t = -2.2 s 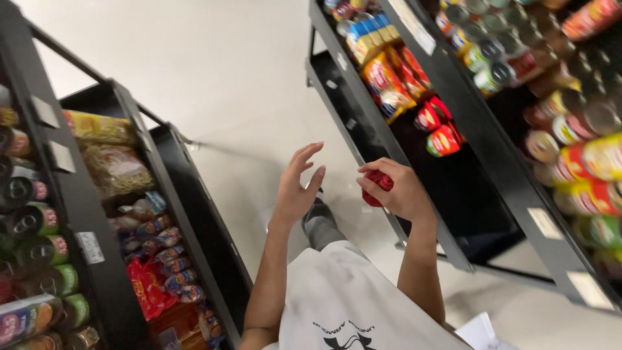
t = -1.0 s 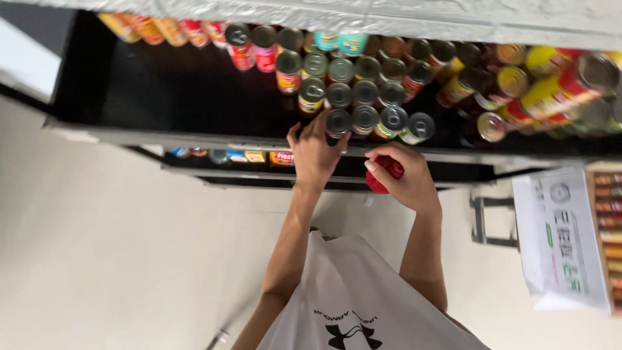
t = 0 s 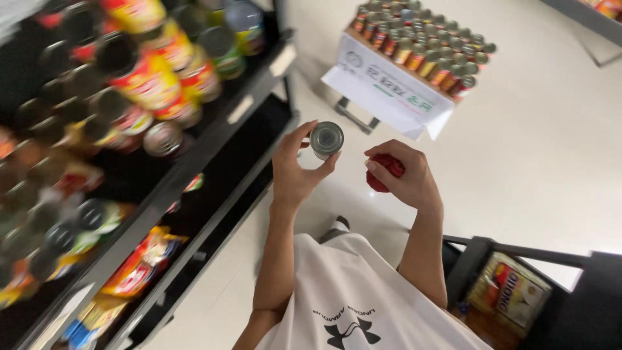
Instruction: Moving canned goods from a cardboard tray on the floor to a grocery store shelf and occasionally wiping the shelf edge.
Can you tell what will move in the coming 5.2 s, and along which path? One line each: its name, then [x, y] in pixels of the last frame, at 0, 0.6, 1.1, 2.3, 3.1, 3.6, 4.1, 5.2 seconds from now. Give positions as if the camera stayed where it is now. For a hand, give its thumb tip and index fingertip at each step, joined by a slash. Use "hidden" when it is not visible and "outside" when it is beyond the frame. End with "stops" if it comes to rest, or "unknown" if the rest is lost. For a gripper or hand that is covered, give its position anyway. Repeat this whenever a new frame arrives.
red bunched cloth: [384, 172] [504, 185] [522, 193] [529, 141] [365, 122] [241, 249] outside outside
orange can with gray lid: [327, 139] [433, 121] [455, 101] [458, 79] stops
left hand: [337, 154]/[316, 121] [446, 135]/[441, 103] [465, 111]/[465, 85] [430, 110]/[423, 83] [303, 160]/[280, 150] [184, 328]/[153, 340] outside outside
right hand: [368, 163]/[371, 155] [496, 168]/[497, 164] [515, 177]/[517, 176] [518, 128]/[519, 126] [351, 127]/[345, 121] [231, 264]/[220, 260] outside outside

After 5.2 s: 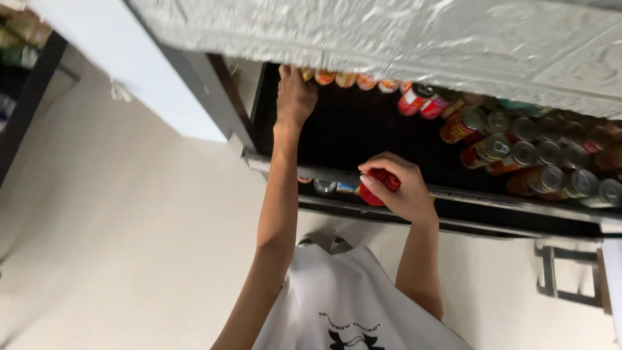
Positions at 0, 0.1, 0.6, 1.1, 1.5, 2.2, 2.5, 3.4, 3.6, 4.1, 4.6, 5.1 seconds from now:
red bunched cloth: [378, 187] [382, 189] [434, 216] [584, 332] outside outside outside outside outside outside outside outside
orange and yellow labeled can: [291, 71] [302, 81] [365, 137] [442, 205] [573, 308] outside outside outside outside outside stops
left hand: [311, 84]/[301, 58] [309, 80]/[306, 63] [306, 79]/[289, 60] [503, 243]/[515, 200] outside outside outside outside outside outside outside [553, 296]/[537, 269]
right hand: [363, 178]/[364, 168] [367, 181]/[369, 170] [421, 205]/[425, 193] [574, 315]/[579, 305] outside outside outside outside outside outside outside [605, 313]/[600, 298]

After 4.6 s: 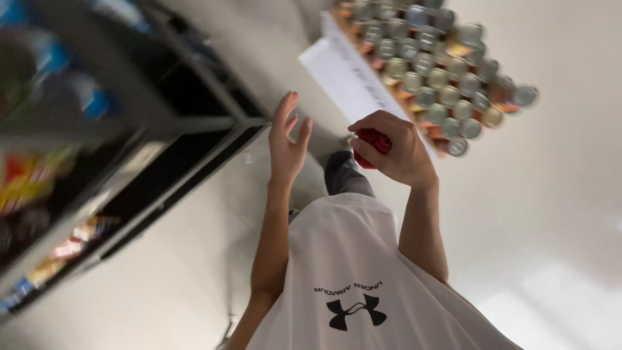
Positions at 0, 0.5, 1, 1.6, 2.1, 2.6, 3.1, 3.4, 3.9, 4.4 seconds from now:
red bunched cloth: [371, 148] [157, 259] outside outside outside outside outside outside outside outside
left hand: [309, 120]/[291, 93] [107, 290]/[66, 288] outside outside outside outside outside outside outside outside
right hand: [353, 144]/[355, 130] [141, 272]/[129, 262] outside outside outside outside outside outside outside outside

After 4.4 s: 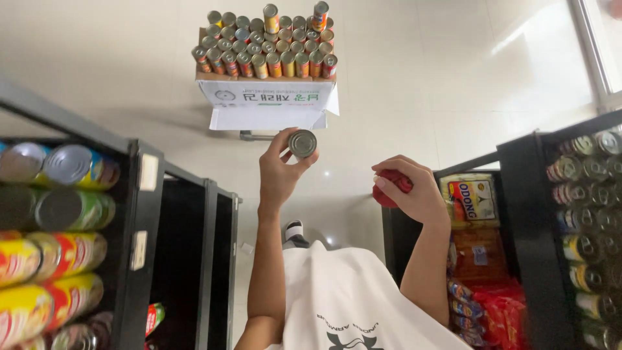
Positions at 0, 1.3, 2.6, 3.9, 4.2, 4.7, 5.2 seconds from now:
red bunched cloth: [391, 188] [394, 102] outside outside outside outside outside
orange and red labeled can: [302, 144] [323, 82] hidden hidden hidden hidden hidden
left hand: [316, 152]/[298, 129] [324, 104]/[309, 90] outside outside outside outside outside
right hand: [376, 180]/[376, 170] [381, 96]/[381, 96] outside outside outside outside outside

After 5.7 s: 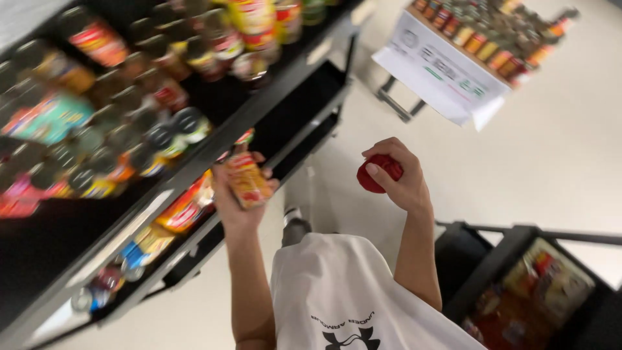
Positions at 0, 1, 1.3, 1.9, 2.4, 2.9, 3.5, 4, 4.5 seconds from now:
red bunched cloth: [379, 173] [531, 170] [506, 136] [509, 127] [457, 112] [293, 156] outside outside outside
pale yellow-orange labeled can: [248, 180] [505, 50] [446, 23] outside [52, 333] stops
left hand: [210, 170]/[241, 146] [436, 110]/[429, 87] [403, 89]/[399, 69] [392, 52]/[383, 30] [371, 90]/[346, 71] [259, 180]/[219, 166] outside outside outside
right hand: [368, 167]/[368, 157] [521, 156]/[523, 153] [497, 126]/[500, 122] [497, 118]/[500, 112] [443, 110]/[443, 102] [279, 164]/[273, 155] outside outside outside

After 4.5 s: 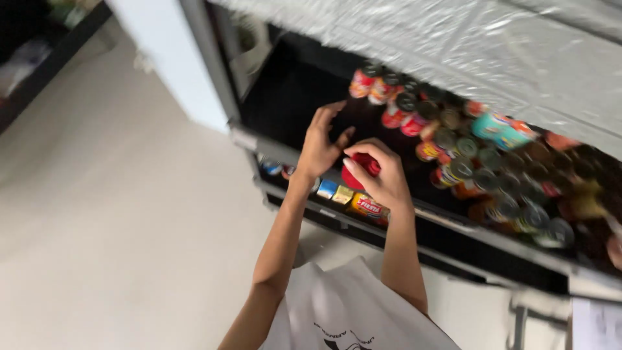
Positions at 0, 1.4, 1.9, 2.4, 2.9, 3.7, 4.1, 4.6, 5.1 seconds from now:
red bunched cloth: [360, 171] outside outside outside outside outside outside outside outside
red and white pull-tab can: [363, 80] [502, 264] outside outside outside outside outside hidden hidden
left hand: [352, 132]/[344, 104] [500, 280]/[515, 242] outside outside outside outside outside outside outside
right hand: [348, 162]/[350, 154] [516, 330]/[527, 327] outside outside outside outside outside outside outside

